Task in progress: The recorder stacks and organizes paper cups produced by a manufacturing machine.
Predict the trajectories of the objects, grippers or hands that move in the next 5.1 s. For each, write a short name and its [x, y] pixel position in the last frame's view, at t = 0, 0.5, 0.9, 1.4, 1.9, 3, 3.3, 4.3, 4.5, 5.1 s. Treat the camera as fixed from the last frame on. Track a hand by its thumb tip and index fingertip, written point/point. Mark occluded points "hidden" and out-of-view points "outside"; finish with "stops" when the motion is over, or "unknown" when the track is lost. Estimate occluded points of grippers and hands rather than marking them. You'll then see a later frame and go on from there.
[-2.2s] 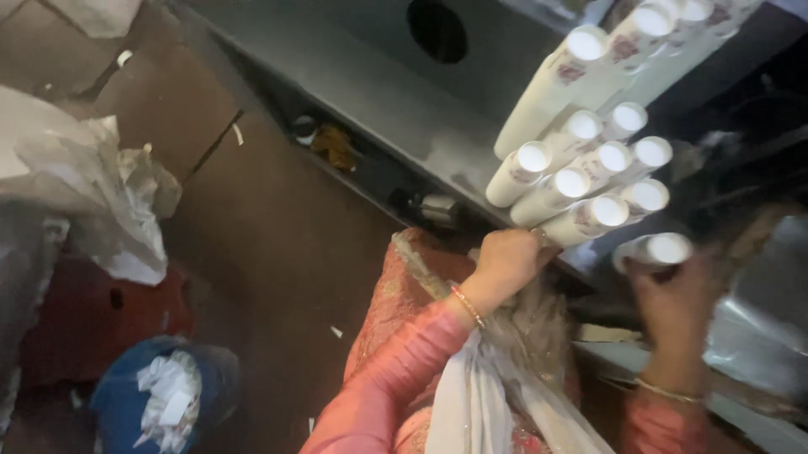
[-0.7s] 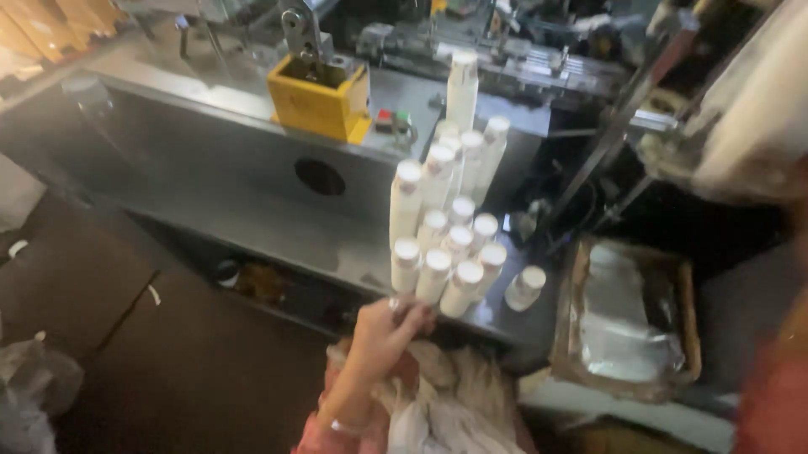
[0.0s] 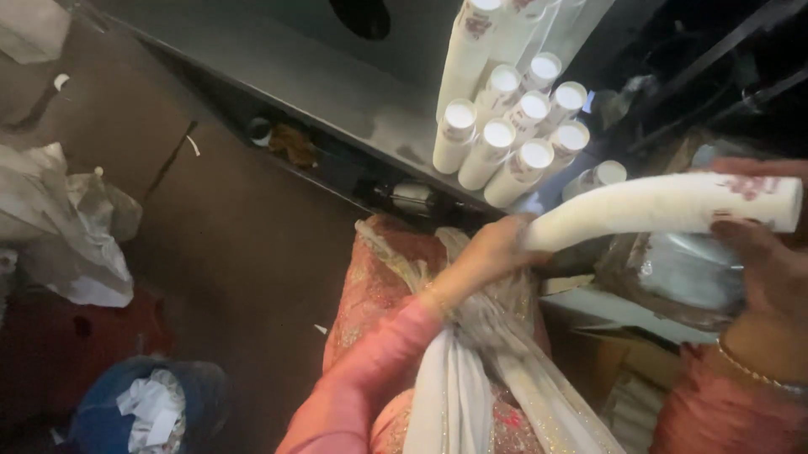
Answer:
long stack of printed paper cups: [656, 206] [616, 200] [613, 191] [607, 183] [773, 205] [606, 197] [589, 192] [585, 181] stops
small stack of a few paper cups: hidden hidden hidden hidden hidden hidden hidden [562, 263] [511, 239] [411, 109]
left hand: [548, 255]/[537, 220] [545, 236]/[533, 230] [551, 218]/[544, 227] [552, 208]/[548, 226] [580, 220]/[563, 221] [545, 231]/[544, 228] [549, 215]/[547, 220] [559, 283]/[555, 256] [511, 268]/[512, 243] [414, 127]/[390, 117]
right hand: [706, 213]/[718, 183] [593, 223]/[621, 186] [586, 216]/[618, 191] [580, 207]/[621, 172] [684, 212]/[742, 195] [600, 212]/[630, 177] [584, 210]/[617, 178] [556, 296]/[572, 258] [594, 286]/[598, 254] [747, 200]/[751, 202]

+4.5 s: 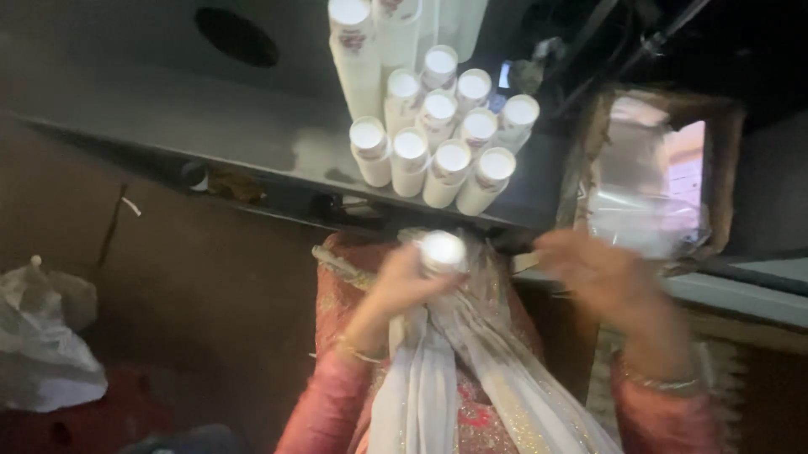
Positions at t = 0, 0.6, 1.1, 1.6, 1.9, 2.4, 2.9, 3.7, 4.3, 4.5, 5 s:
long stack of printed paper cups: [486, 180] [486, 180] [486, 180] [486, 180] [486, 180] [486, 180] [470, 268] [619, 326] hidden hidden hidden
small stack of a few paper cups: [441, 255] [323, 141] stops
clear plastic sleeve: hidden hidden [524, 313] [527, 325] [506, 303] [556, 264] [467, 274] [614, 325] hidden hidden hidden
left hand: [459, 276]/[456, 249] [335, 156]/[310, 151] [499, 318]/[502, 279] [505, 261]/[507, 252] [487, 255]/[491, 249] [506, 254]/[512, 242] [455, 225]/[454, 222] [530, 288]/[531, 272] [517, 258]/[516, 241] [535, 319]/[534, 270] [505, 254]/[506, 247]
right hand: [541, 272]/[538, 239] [660, 151]/[664, 152] [526, 313]/[520, 306] [530, 264]/[514, 262] [532, 249]/[520, 257] [529, 199]/[529, 205] [490, 212]/[490, 202] [622, 337]/[633, 319] [573, 244]/[579, 242] [510, 320]/[502, 293] [573, 259]/[580, 260]

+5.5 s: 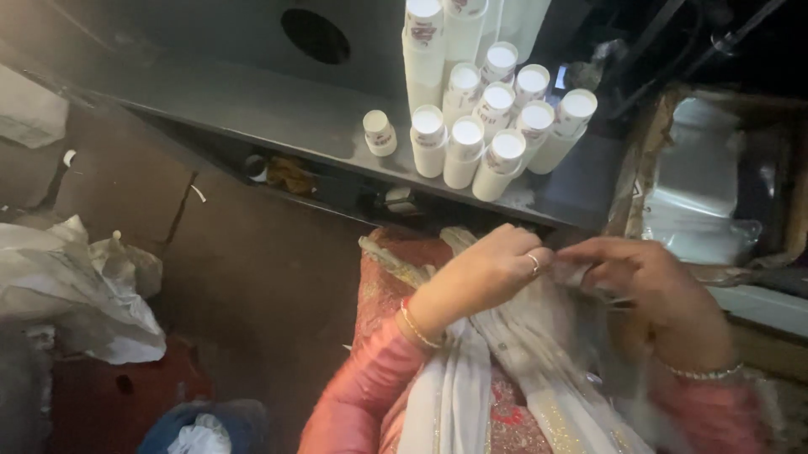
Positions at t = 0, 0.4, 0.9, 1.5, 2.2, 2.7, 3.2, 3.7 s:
clear plastic sleeve: [591, 303] [633, 217] [607, 244] [599, 285] [610, 201] [605, 250] [578, 305] [569, 211]
left hand: [542, 267]/[546, 256] [563, 285]/[567, 269] [517, 225]/[512, 218] [530, 243]/[527, 239] [565, 272]/[571, 260] [532, 227]/[539, 232] [523, 243]/[530, 244] [509, 211]/[521, 203]
right hand: [586, 263]/[564, 248] [640, 229]/[636, 231] [750, 273]/[723, 261] [602, 222]/[572, 230] [628, 178]/[628, 188] [638, 222]/[625, 196] [565, 237]/[550, 247] [542, 173]/[542, 179]

